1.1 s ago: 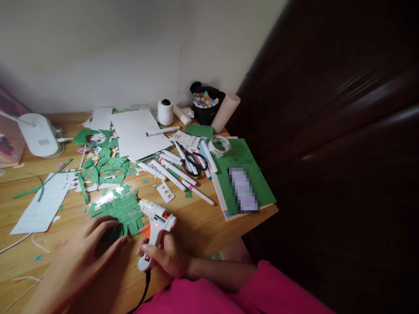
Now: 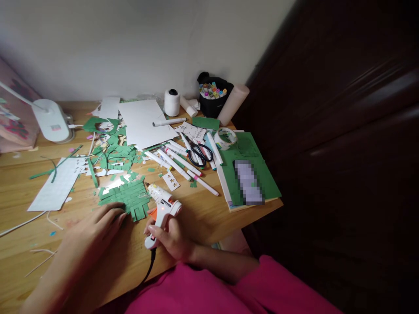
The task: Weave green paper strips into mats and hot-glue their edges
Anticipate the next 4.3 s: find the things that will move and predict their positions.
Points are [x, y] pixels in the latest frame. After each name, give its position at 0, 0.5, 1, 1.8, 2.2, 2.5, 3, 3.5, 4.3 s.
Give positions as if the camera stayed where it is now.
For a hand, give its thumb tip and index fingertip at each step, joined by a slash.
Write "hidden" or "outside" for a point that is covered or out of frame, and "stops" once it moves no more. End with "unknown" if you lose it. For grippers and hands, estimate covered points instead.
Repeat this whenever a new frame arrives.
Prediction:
white hot glue gun: [162, 208] [162, 208] [162, 209] [170, 218] [169, 226] [169, 227] [168, 227] [164, 230] [159, 228]
woven green paper mat: [128, 196] [128, 196] [128, 196] [128, 196] [127, 205] [128, 205] [127, 205] [128, 202] [130, 202]
left hand: [123, 223]/[124, 217] [125, 223]/[125, 216] [117, 221]/[122, 218] [120, 216]/[123, 213] [138, 223]/[128, 215] [138, 224]/[130, 218] [135, 223]/[128, 220] [126, 204]/[126, 211] [127, 203]/[127, 206]
right hand: [149, 227]/[149, 228] [149, 227]/[148, 226] [149, 227]/[148, 228] [157, 234]/[156, 230] [154, 243]/[155, 246] [154, 245]/[155, 245] [154, 245]/[154, 244] [151, 250]/[154, 248] [147, 247]/[156, 260]

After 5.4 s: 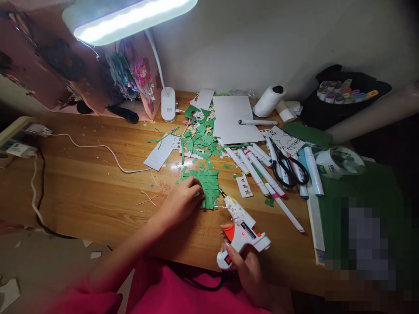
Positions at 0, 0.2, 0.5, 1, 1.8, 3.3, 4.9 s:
white hot glue gun: [242, 232] [247, 234] [250, 237] [249, 235] [237, 229] [245, 229] [208, 209]
left hand: [204, 194]/[204, 197] [203, 197]/[202, 197] [213, 208]/[204, 194] [213, 208]/[207, 195] [211, 186]/[209, 186] [211, 197]/[211, 197] [197, 236]/[199, 230]
right hand: [225, 241]/[223, 243] [231, 242]/[228, 236] [234, 243]/[232, 234] [233, 244]/[230, 236] [227, 237]/[223, 236] [235, 234]/[230, 235] unknown

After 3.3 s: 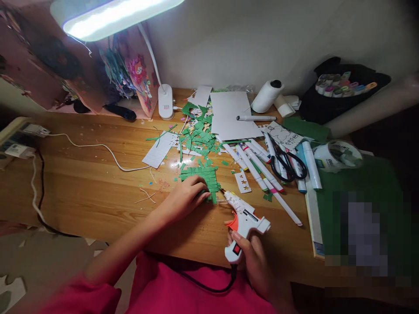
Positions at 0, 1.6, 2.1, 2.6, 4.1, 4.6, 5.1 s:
white hot glue gun: [244, 223] [207, 206] [208, 208] [209, 208] [208, 210] stops
left hand: [209, 193]/[210, 193] [196, 231]/[198, 226] [196, 234]/[199, 226] [195, 234]/[199, 227] stops

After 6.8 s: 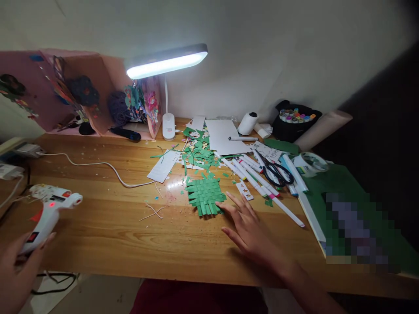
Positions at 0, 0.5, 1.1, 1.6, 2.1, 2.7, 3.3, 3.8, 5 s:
woven green paper mat: [206, 194] [200, 195] [204, 207] [202, 204] [205, 205] [202, 206] [206, 197] [209, 192] [207, 191]
right hand: [222, 226]/[217, 205] [221, 223]/[207, 203] [219, 215]/[209, 211] [216, 217]/[208, 203] [215, 196]/[215, 193] [218, 206]/[222, 191] [220, 199]/[224, 199] [217, 205]/[217, 199] unknown

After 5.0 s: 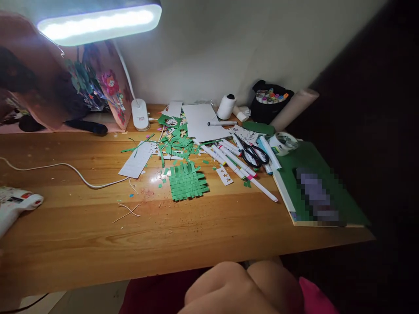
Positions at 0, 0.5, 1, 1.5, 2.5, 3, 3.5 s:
white hot glue gun: hidden hidden [159, 211] [226, 211] [210, 218] [207, 216] [207, 213]

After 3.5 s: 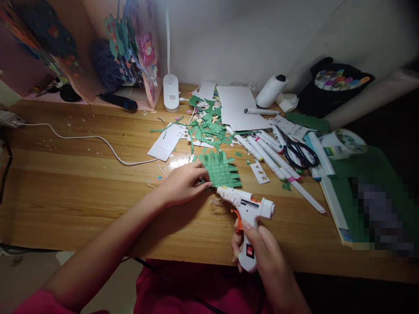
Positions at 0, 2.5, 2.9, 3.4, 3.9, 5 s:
white hot glue gun: [248, 211] [144, 161] [175, 165] [187, 166] [237, 182] [251, 214]
woven green paper mat: [219, 170] [214, 177] [214, 177] [214, 177] [214, 177] [219, 171]
long translucent glue stick: hidden [266, 157] [266, 152] [267, 185] [348, 244] [352, 249]
left hand: [211, 183]/[208, 185] [152, 179]/[158, 183] [188, 183]/[189, 178] [191, 191]/[191, 185] [238, 216]/[236, 210] [205, 179]/[207, 183]
right hand: [240, 218]/[235, 238] [327, 156]/[338, 146] [333, 151]/[333, 151] [320, 197]/[302, 221] [266, 241]/[235, 196] [243, 223]/[233, 226]

